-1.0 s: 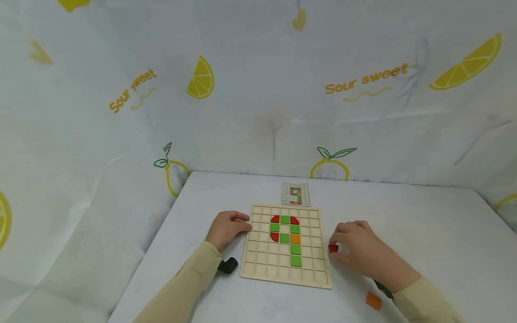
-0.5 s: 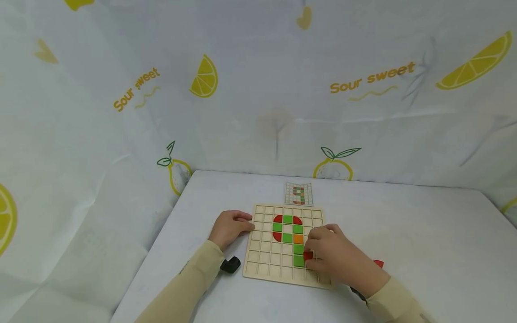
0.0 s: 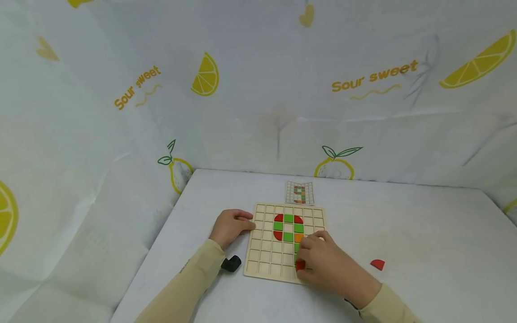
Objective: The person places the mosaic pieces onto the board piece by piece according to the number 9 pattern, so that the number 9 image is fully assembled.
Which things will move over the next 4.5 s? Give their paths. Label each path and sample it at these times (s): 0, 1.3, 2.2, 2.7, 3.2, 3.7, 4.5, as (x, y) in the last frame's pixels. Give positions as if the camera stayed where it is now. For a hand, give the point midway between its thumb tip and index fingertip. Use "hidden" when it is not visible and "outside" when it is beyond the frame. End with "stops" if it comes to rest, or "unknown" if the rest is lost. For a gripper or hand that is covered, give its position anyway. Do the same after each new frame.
orange square mosaic piece: (378, 302) (378, 302) (378, 302) (378, 302) (378, 302) (378, 297) (333, 255)
right hand: (309, 272) (308, 275) (318, 269) (371, 292) (383, 312) (384, 308) (342, 263)

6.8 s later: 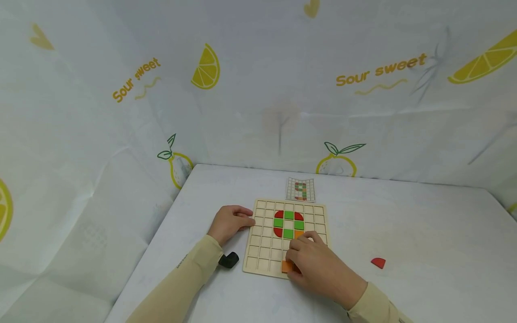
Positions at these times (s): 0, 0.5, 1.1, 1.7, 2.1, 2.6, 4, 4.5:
red quarter-circle mosaic piece: (379, 262) (379, 262) (379, 262) (379, 262) (379, 262) hidden (347, 248) (320, 240)
right hand: (296, 271) (296, 272) (295, 272) (296, 271) (305, 268) (376, 275) (355, 256) (327, 249)

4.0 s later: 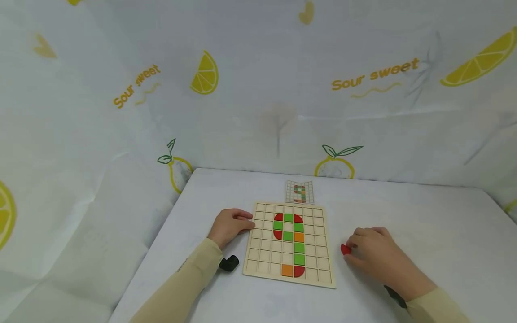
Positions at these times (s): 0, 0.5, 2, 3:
red quarter-circle mosaic piece: (346, 249) (319, 241) (275, 266) (275, 267)
right hand: (354, 258) (326, 250) (284, 271) (284, 273)

